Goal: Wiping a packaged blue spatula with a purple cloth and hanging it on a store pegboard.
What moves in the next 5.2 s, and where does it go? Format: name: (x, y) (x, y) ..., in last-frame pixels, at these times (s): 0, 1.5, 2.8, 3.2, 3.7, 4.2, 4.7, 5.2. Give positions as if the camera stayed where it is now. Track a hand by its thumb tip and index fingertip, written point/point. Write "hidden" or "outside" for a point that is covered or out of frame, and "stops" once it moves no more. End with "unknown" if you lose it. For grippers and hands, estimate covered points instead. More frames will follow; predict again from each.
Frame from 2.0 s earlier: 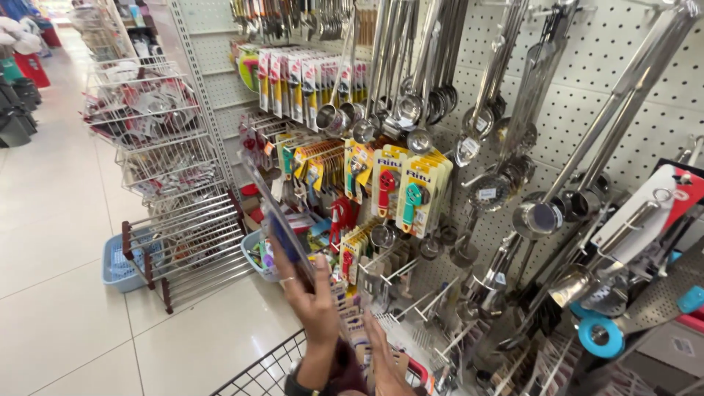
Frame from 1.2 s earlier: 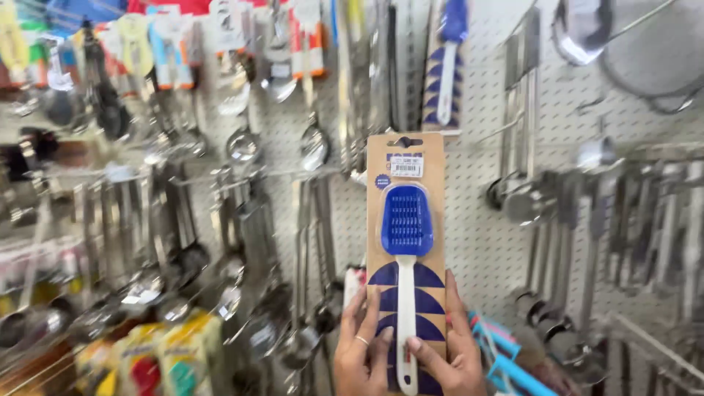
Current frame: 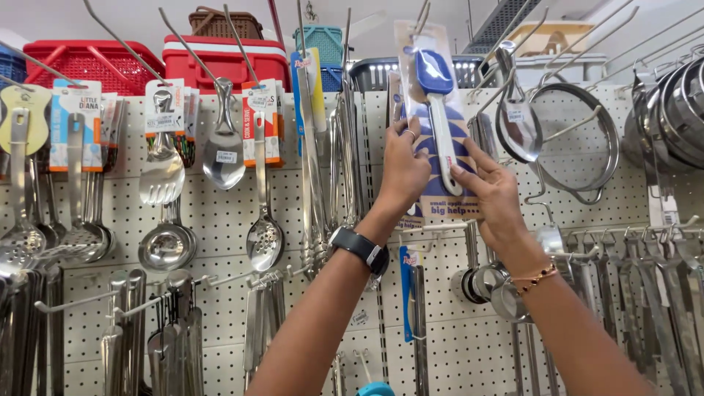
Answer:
left hand: (422, 151)/(415, 116) outside/(378, 377) unknown
right hand: (455, 169)/(463, 141) outside/(451, 390) unknown

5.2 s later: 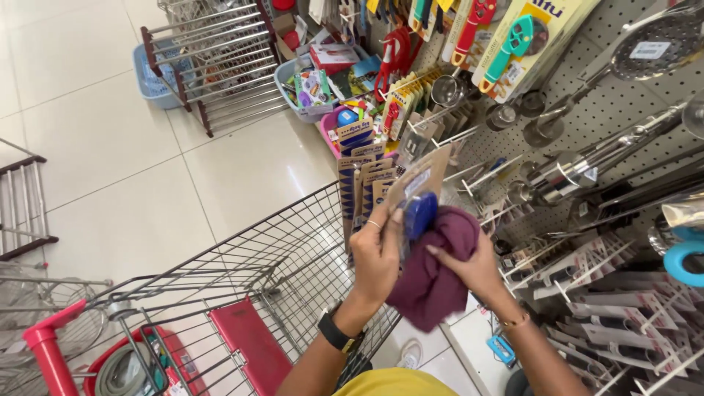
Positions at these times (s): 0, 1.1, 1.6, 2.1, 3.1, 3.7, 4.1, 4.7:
packaged blue spatula: (409, 220) (453, 208) (484, 204) (468, 210) (425, 205) (484, 238) (425, 221) (440, 161)
purple cloth: (436, 270) (471, 243) (520, 244) (454, 273) (456, 238) (520, 191) (442, 258) (481, 263)
left hand: (400, 214)/(400, 199) (443, 212)/(447, 200) (460, 206)/(472, 184) (455, 154)/(461, 138) (412, 195)/(428, 185) (470, 206)/(473, 162) (422, 133)/(381, 98) (422, 173)/(381, 138)
right hand: (428, 259)/(454, 218) (437, 254)/(473, 213) (493, 245)/(526, 228) (478, 238)/(495, 219) (434, 256)/(459, 220) (517, 139)/(501, 138) (448, 265)/(425, 250) (475, 251)/(468, 226)

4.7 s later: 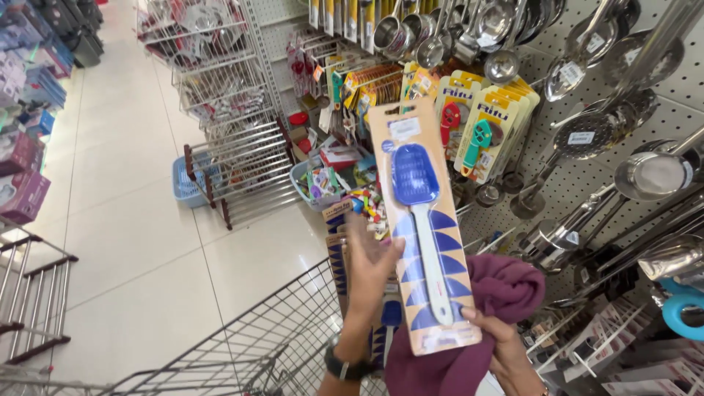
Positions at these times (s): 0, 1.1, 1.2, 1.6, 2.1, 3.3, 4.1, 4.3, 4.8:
packaged blue spatula: (424, 229) (426, 199) (420, 195) (383, 214) (371, 194) hidden hidden hidden hidden
purple cloth: (473, 324) (416, 284) (422, 267) (404, 285) hidden hidden hidden hidden hidden
left hand: (400, 240)/(365, 212) (384, 280)/(390, 252) (381, 282)/(388, 254) (363, 262)/(359, 236) (368, 224)/(343, 196) unknown
right hand: (465, 312)/(458, 288) (407, 260)/(406, 228) (404, 253)/(404, 221) (401, 259)/(412, 238) (400, 265)/(429, 231) unknown

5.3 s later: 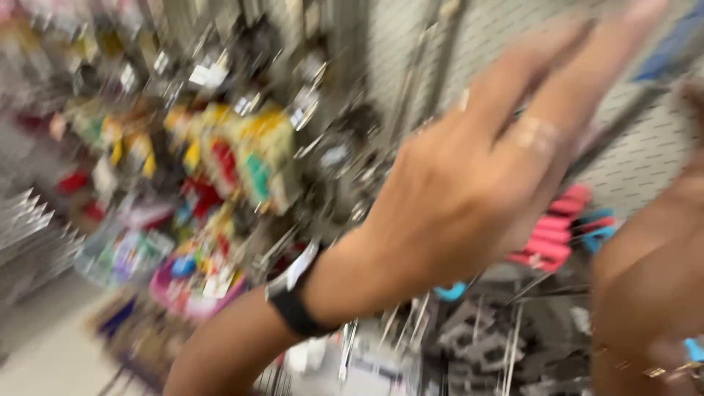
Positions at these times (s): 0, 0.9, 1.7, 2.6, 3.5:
purple cloth: hidden outside outside outside (273, 384)
left hand: (533, 140)/(560, 82) outside outside outside outside

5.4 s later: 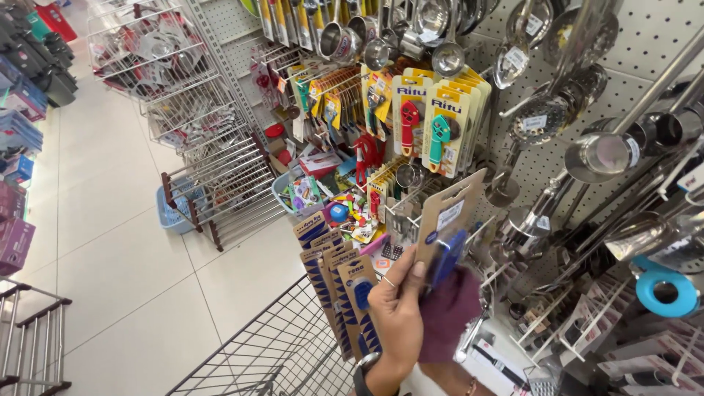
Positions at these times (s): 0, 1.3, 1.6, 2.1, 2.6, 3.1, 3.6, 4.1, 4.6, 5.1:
packaged blue spatula: (440, 259) (423, 222) (424, 200) (435, 196) (342, 198) (409, 210) (485, 224) (450, 227) (461, 247) (432, 293)
purple cloth: (449, 314) (465, 321) (439, 309) (482, 249) (548, 309) (532, 207) (476, 306) (549, 263) (510, 240) (494, 212)
left hand: (419, 267)/(415, 248) (464, 273)/(383, 216) (425, 262)/(419, 216) (438, 281)/(422, 222) (369, 241)/(337, 207) (444, 325)/(454, 307) (449, 290)/(446, 248) (429, 274)/(418, 234) (431, 298)/(435, 262) (425, 300)/(430, 263)
right hand: (426, 304)/(418, 286) (428, 284)/(455, 254) (401, 345)/(434, 307) (461, 277)/(473, 249) (449, 376)/(457, 330) (541, 201)/(526, 188) (472, 272)/(466, 259) (492, 288)/(502, 269) (512, 207)/(509, 192) (464, 211)/(474, 190)

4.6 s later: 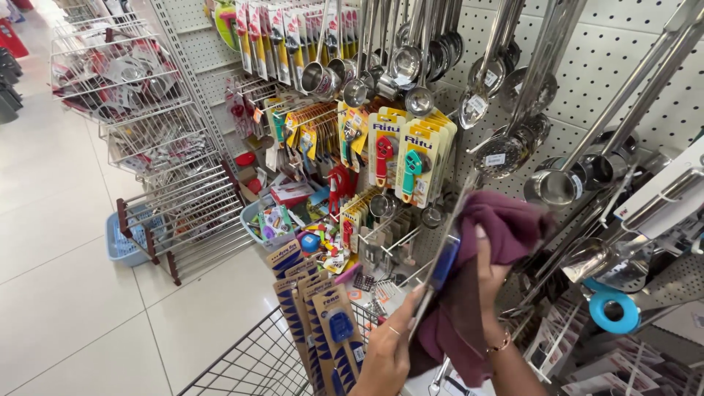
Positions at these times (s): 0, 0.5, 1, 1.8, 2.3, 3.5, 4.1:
packaged blue spatula: (438, 275) (409, 321) (329, 260) (401, 205) outside hidden hidden
purple cloth: (482, 270) (467, 243) (368, 336) hidden hidden hidden hidden
left hand: (409, 325)/(413, 289) (403, 328)/(409, 291) (322, 309)/(300, 283) (374, 263)/(345, 219) outside unknown
right hand: (483, 238)/(480, 225) (440, 241)/(448, 222) (354, 334)/(362, 307) (414, 291)/(438, 253) outside unknown

